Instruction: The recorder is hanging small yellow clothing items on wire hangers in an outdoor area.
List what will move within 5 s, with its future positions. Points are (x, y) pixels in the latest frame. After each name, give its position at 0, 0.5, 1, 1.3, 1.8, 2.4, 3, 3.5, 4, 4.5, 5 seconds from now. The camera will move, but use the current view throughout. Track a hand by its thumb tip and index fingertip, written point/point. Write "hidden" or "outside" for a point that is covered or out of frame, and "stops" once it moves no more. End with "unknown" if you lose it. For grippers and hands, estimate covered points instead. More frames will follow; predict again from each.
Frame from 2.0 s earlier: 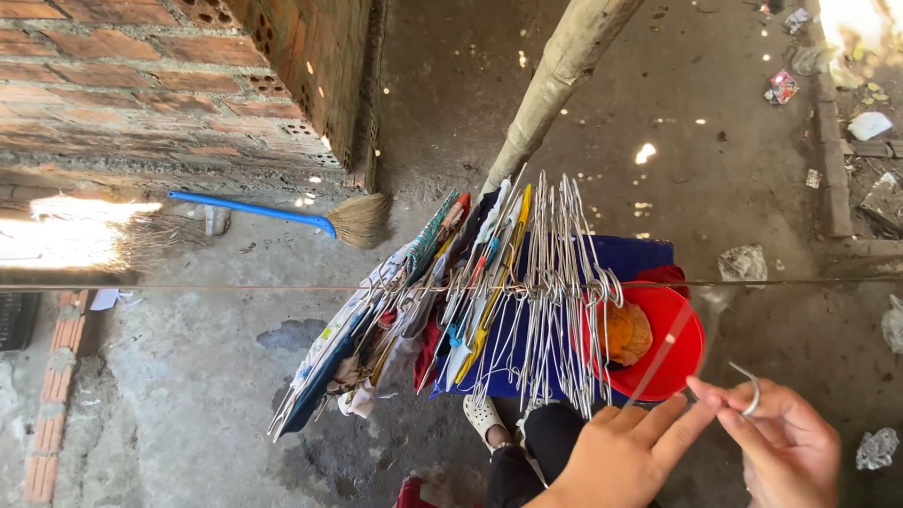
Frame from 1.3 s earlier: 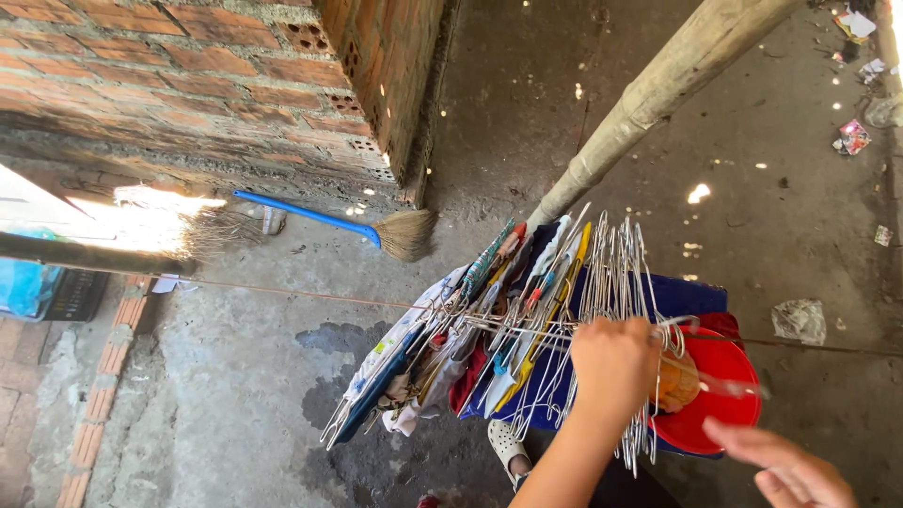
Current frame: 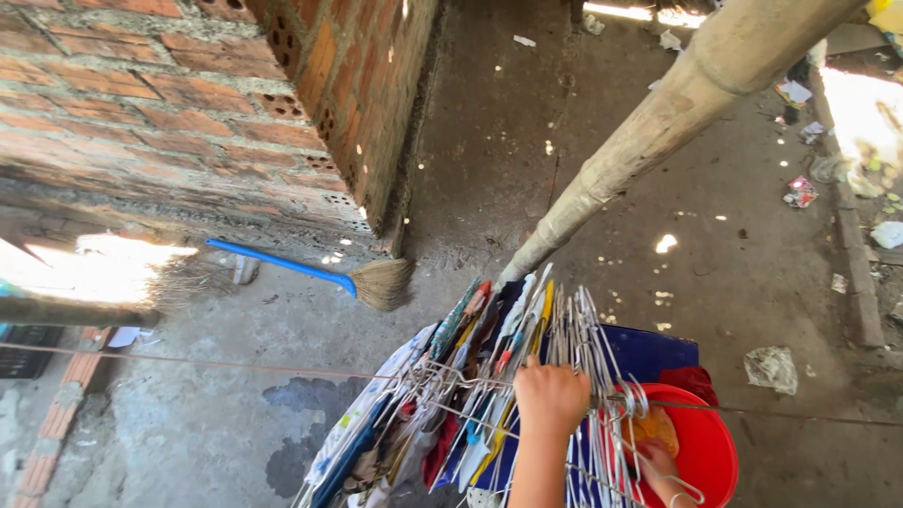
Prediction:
silver wire hanger: (557, 421) (561, 421) (539, 422) (531, 409) (619, 472) outside outside (444, 487) (677, 482) (672, 490) (568, 476)
small yellow garment with white stripes: (652, 435) (665, 444) (732, 474) (743, 496) outside outside outside outside outside outside outside
left hand: (578, 370)/(558, 389) (586, 363)/(565, 377) (575, 356)/(550, 373) (583, 371)/(587, 345) outside outside outside outside/(527, 503) outside outside outside
right hand: (627, 447)/(628, 437) (708, 462)/(702, 451) outside outside outside outside (609, 492)/(597, 468) (781, 507)/(747, 471) outside outside/(691, 481) (701, 507)/(694, 456)

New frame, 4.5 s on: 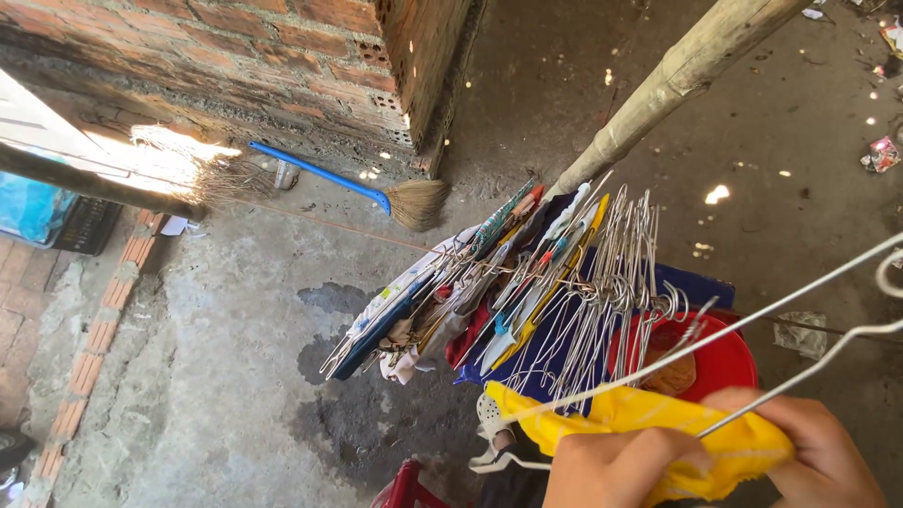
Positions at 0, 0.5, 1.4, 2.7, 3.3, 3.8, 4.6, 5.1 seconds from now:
silver wire hanger: (713, 388) (604, 367) (667, 364) (616, 365) (630, 384) (675, 382) (540, 356) (643, 380)
small yellow garment with white stripes: (656, 435) (667, 417) (645, 412) (699, 428) (700, 447) (678, 445) (659, 443) (656, 433)
left hand: (687, 491)/(673, 469) (637, 427)/(627, 398) (615, 423)/(612, 395) (686, 448)/(666, 427) (690, 492)/(666, 444) (657, 465)/(641, 427) (607, 413)/(581, 398) (675, 468)/(652, 448)
right hand: (735, 442)/(714, 412) (721, 438)/(721, 392) (694, 434)/(681, 401) (764, 392)/(715, 376) (772, 430)/(741, 393) (749, 414)/(732, 376) (755, 463)/(753, 455) (776, 466)/(747, 470)

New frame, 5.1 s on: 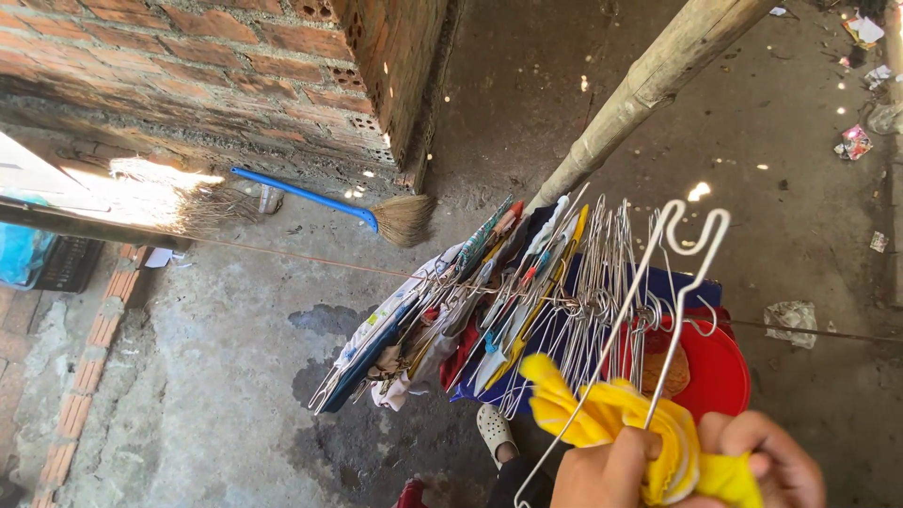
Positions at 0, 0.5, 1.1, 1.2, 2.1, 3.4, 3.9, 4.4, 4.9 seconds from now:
silver wire hanger: (625, 381) (529, 378) (653, 397) (652, 405) (646, 409) (603, 370) (616, 357) (604, 363) (595, 393)
small yellow garment with white stripes: (642, 433) (688, 421) (575, 467) (596, 453) (735, 400) (654, 426) (635, 422) (668, 394) (659, 458)
left hand: (660, 467)/(637, 449) (588, 433)/(573, 425) outside/(680, 486) outside/(664, 489) (628, 419)/(624, 408) (616, 429)/(603, 412) (607, 430)/(611, 409) (618, 423)/(609, 416) (606, 464)/(607, 447)

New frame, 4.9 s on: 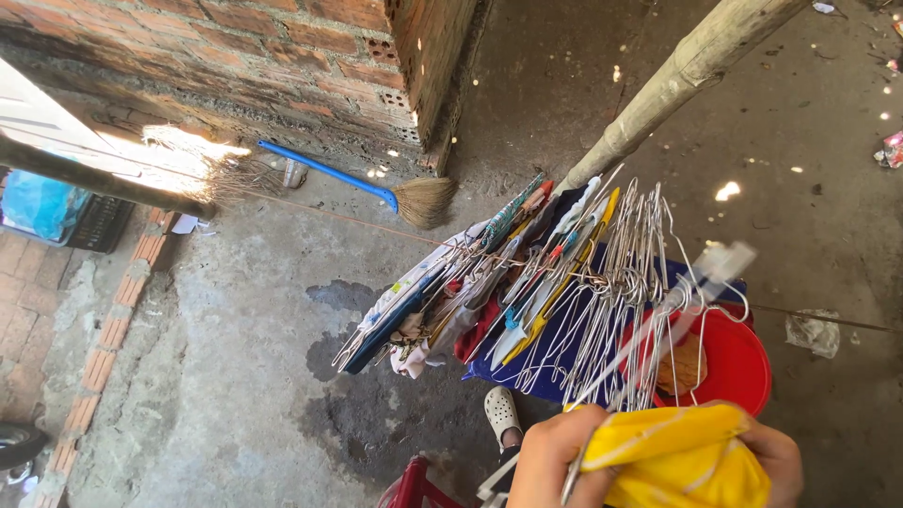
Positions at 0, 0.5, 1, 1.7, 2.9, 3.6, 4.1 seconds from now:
silver wire hanger: (614, 384) (628, 366) (635, 350) (522, 344) (582, 422) (562, 507) outside
small yellow garment with white stripes: (674, 454) (626, 433) (618, 424) (653, 399) (558, 405) (593, 401) (541, 419)
left hand: (622, 456)/(624, 439) (601, 462)/(611, 396) (649, 464)/(634, 432) (573, 396)/(557, 382) outside/(623, 436) outside outside
right hand: (737, 426)/(696, 407) (665, 467)/(701, 406) (651, 461)/(639, 414) (788, 420)/(776, 402) (633, 447)/(633, 403) (668, 424)/(654, 390) (579, 436)/(565, 380)

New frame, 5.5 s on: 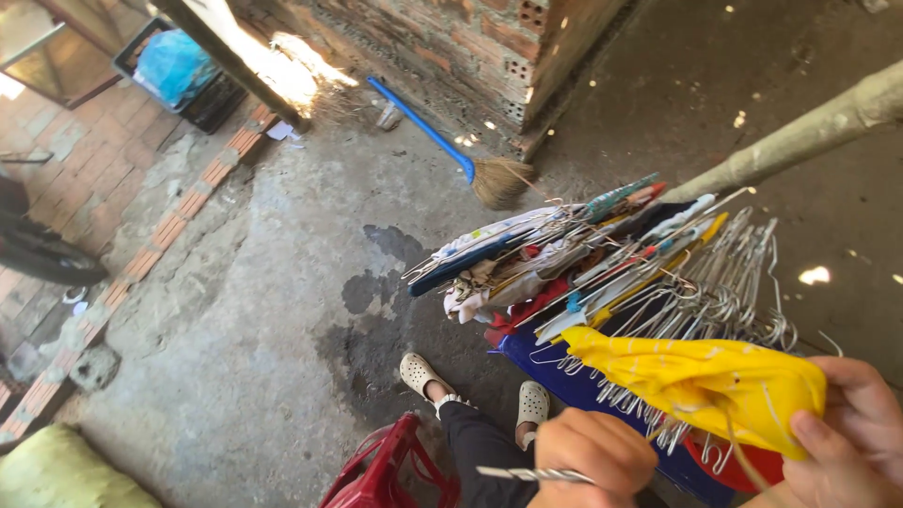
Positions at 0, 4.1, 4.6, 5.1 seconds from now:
silver wire hanger: (649, 444) (736, 450) (716, 439) (634, 407)
small yellow garment with white stripes: (703, 385) (771, 383) (711, 393) (657, 380)
left hand: (572, 469)/(600, 472) (678, 424)/(639, 426) (729, 472)/(664, 466) (617, 392)/(585, 427)

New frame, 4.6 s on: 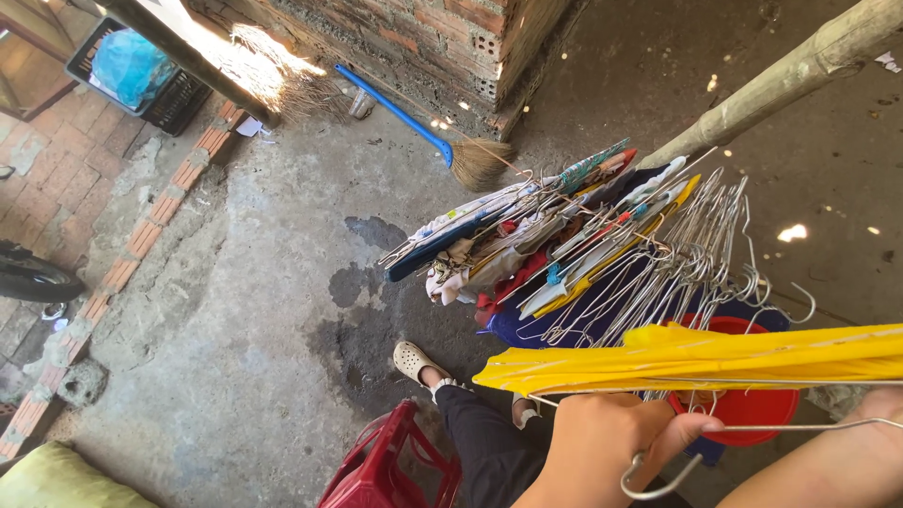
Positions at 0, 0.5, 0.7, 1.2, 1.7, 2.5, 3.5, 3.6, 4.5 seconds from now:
silver wire hanger: (698, 405) (621, 381) (562, 390) (510, 431) (462, 359) (372, 195) (448, 270) (445, 270) (483, 225)
small yellow garment with white stripes: (691, 360) (642, 353) (569, 365) (545, 425) (493, 343) (389, 199) (432, 280) (428, 303) (480, 225)
left hand: (712, 436)/(650, 435) (601, 367)/(572, 404) (586, 373)/(557, 408) (553, 445)/(512, 410) (405, 445)/(395, 419) (348, 197)/(338, 175) (461, 267)/(450, 273) (447, 274)/(440, 278) (476, 257)/(470, 237)

